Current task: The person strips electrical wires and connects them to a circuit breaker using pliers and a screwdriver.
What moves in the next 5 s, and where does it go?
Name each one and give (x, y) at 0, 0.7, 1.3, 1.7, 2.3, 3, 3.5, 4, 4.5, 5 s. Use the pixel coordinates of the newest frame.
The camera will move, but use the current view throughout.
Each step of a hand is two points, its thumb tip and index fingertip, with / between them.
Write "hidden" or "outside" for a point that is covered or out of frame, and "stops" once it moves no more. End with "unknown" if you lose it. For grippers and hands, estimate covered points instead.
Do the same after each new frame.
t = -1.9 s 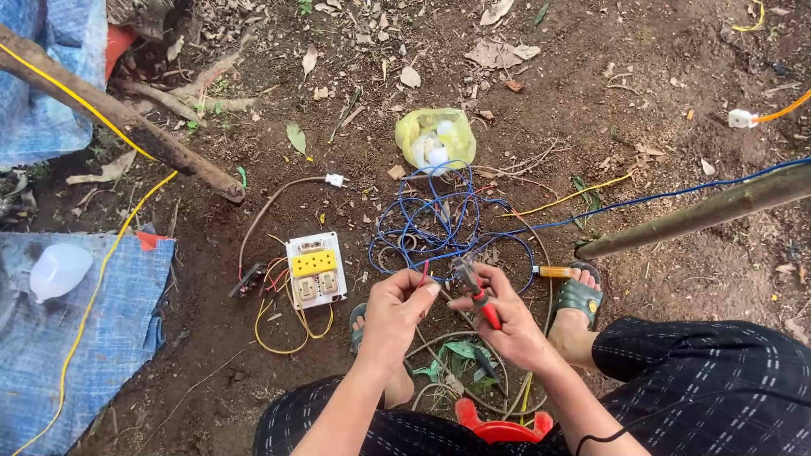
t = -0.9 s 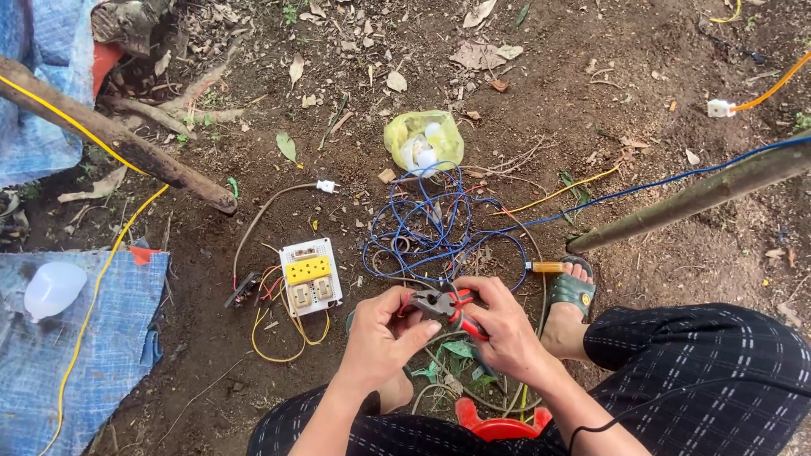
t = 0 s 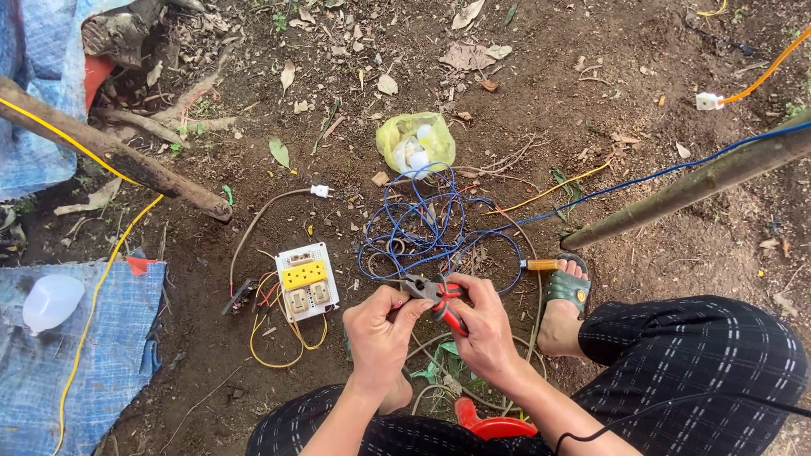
red-handled pliers: (440, 296) (433, 308) (434, 304) (508, 257) (472, 271) (452, 297) (449, 301) stops
gray-brown electrical cable: (398, 304) (393, 303) (392, 303) (356, 291) (387, 298) (392, 297) (389, 300) stops
left hand: (427, 303)/(409, 316) (429, 312)/(396, 317) (429, 302)/(407, 317) (391, 282)/(359, 304) (396, 304)/(393, 281) (403, 305)/(409, 298) (401, 305)/(408, 300) (393, 301)/(400, 305) (393, 307)/(398, 308) (413, 305)/(400, 317)
right hand: (444, 313)/(440, 303) (451, 355)/(423, 330) (446, 347)/(423, 326) (495, 299)/(486, 255) (478, 318)/(450, 275) (465, 321)/(444, 302) (464, 339)/(439, 308) (456, 323)/(444, 305) (463, 320)/(452, 304) (462, 316)/(457, 306)

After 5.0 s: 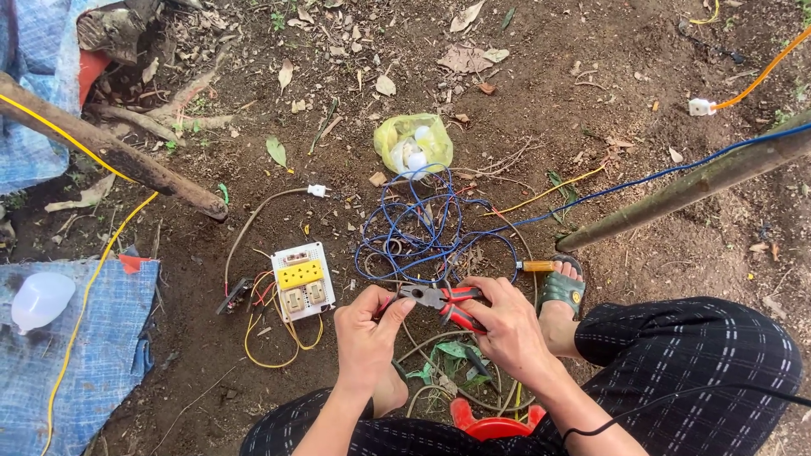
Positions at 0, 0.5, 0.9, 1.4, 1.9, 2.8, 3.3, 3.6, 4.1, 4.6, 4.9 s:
red-handled pliers: (445, 300) (509, 236) (477, 304) hidden hidden (500, 314) stops
amber lighter: (536, 266) (536, 266) (536, 266) (536, 266) (536, 266) (536, 266) (518, 233) (515, 222) (464, 237) (427, 300) (430, 312)
gray-brown electrical cable: (390, 301) (385, 305) (388, 293) (395, 295) (417, 310) (401, 286) (401, 270) (404, 274) (418, 297) (425, 308) (426, 310)
left hand: (412, 303)/(400, 315) (410, 302)/(405, 305) (396, 300)/(408, 290) (401, 303)/(411, 301) (419, 318)/(422, 322) (399, 296)/(408, 291) (400, 279)/(409, 282) (400, 282)/(411, 287) (412, 304)/(420, 313) (422, 312)/(426, 325) (423, 314)/(425, 326)
right hand: (461, 314)/(456, 304) (512, 265)/(508, 244) (492, 319)/(485, 317) (436, 291)/(423, 287) (438, 307)/(433, 299) (526, 256)/(521, 253) (524, 267)/(527, 265) (509, 258)/(510, 251) (454, 270)/(437, 282) (450, 288)/(435, 309) (449, 295)/(431, 313)

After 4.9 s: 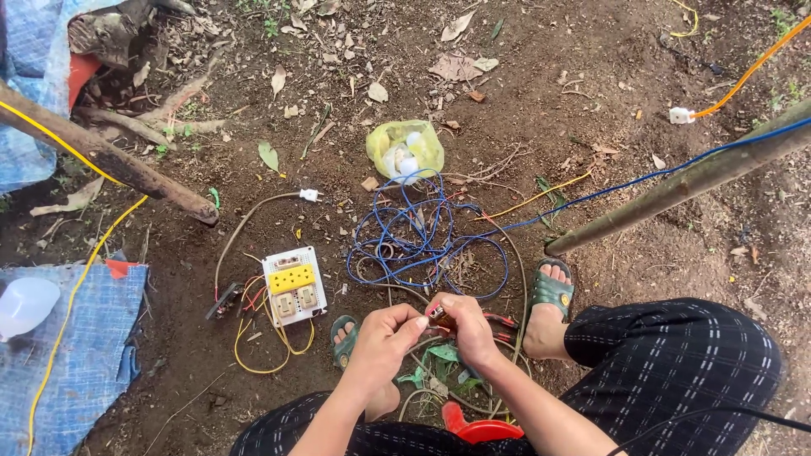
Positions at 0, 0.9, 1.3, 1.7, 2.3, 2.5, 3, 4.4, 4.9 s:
amber lighter: (442, 318) (443, 314) (443, 312) (442, 312) (444, 311) (442, 312) (440, 313) (436, 311) (443, 293)
right hand: (446, 303)/(428, 321) (448, 299)/(429, 315) (448, 299)/(429, 313) (448, 300)/(430, 313) (451, 296)/(431, 314) (450, 297)/(433, 317) (448, 297)/(430, 317) (445, 298)/(428, 318) (452, 273)/(430, 291)

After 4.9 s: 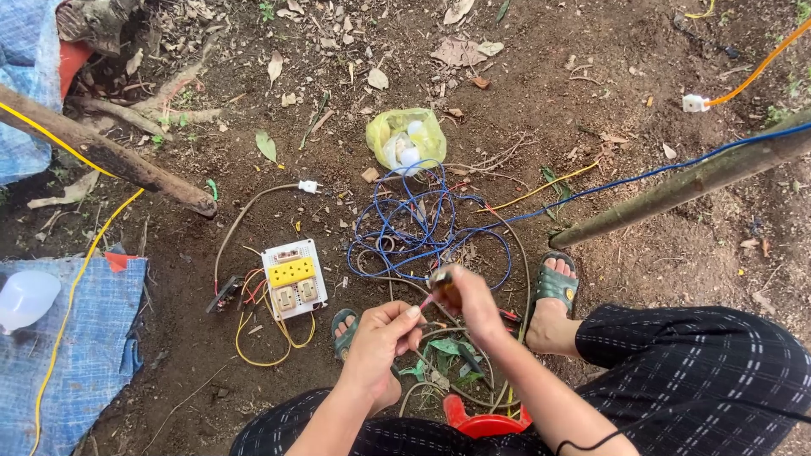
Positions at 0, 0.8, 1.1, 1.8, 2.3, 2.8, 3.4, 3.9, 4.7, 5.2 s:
red-handled pliers: (508, 315) (478, 313) (477, 313) (465, 285) (529, 252) (440, 314) (433, 322) (430, 326) (429, 332) (433, 308)
amber lighter: (445, 289) (532, 253) stops
gray-brown electrical cable: (419, 308) (363, 268) (367, 260) (369, 271) (393, 298) (404, 310) (401, 324) (396, 331) (399, 337) (399, 321)
left hand: (416, 311)/(422, 324) (360, 274)/(366, 276) (366, 268)/(372, 269) (366, 279)/(380, 278) (387, 302)/(400, 311) (398, 316)/(409, 321) (401, 327)/(401, 340) (414, 345)/(413, 330) (421, 346)/(419, 335) (420, 317)/(417, 311)
right hand: (455, 267)/(431, 285) (484, 307)/(493, 307) (486, 320)/(490, 321) (475, 287)/(477, 299) (515, 318)/(507, 294) (456, 346)/(417, 308) (452, 343)/(432, 330) (442, 342)/(429, 330) (437, 346)/(437, 346) (435, 322)/(438, 320)

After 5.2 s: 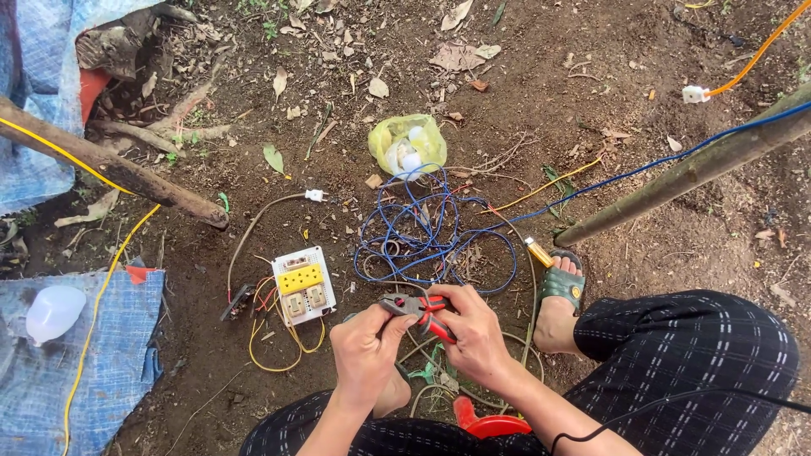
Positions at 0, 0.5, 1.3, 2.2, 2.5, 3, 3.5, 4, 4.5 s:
red-handled pliers: (424, 310) (425, 327) (469, 274) (440, 307) (458, 302) (478, 312) (477, 313) (475, 324) (487, 323)
gray-brown electrical cable: (390, 323) (386, 324) (357, 323) (388, 311) (394, 310) (407, 319) (415, 328) (419, 337) (410, 331)
left hand: (411, 319)/(409, 313) (415, 329)/(404, 330) (384, 311)/(358, 339) (384, 320)/(396, 312) (393, 320)/(406, 317) (402, 325)/(414, 337) (408, 335)/(417, 346) (414, 341)/(422, 355) (403, 339)/(415, 338)
right hand: (429, 324)/(432, 321) (442, 366)/(416, 362) (466, 328)/(461, 316) (459, 327)/(440, 307) (453, 321)/(437, 303) (505, 316)/(501, 306) (511, 317)/(504, 304) (502, 328)/(502, 317) (525, 321)/(520, 317)

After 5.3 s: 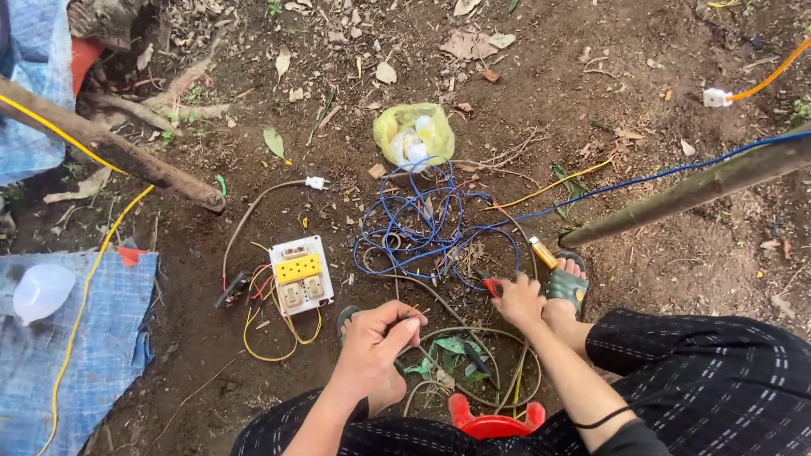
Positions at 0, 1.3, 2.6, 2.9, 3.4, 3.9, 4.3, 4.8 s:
gray-brown electrical cable: (417, 319) (445, 333) (450, 337) (455, 337) (449, 334) (455, 337) stops
left hand: (412, 325)/(424, 326) (438, 341)/(443, 343) (445, 345)/(447, 349) (449, 349)/(448, 349) (440, 340)/(443, 342) (449, 349)/(452, 346) (447, 338)/(448, 339) (456, 357)/(454, 365)
right hand: (493, 301)/(498, 281) (470, 333)/(476, 320) (473, 345)/(459, 322) (467, 346)/(489, 353) (470, 335)/(471, 306) (466, 349)/(474, 365) (478, 324)/(479, 325) (479, 353)/(469, 336)

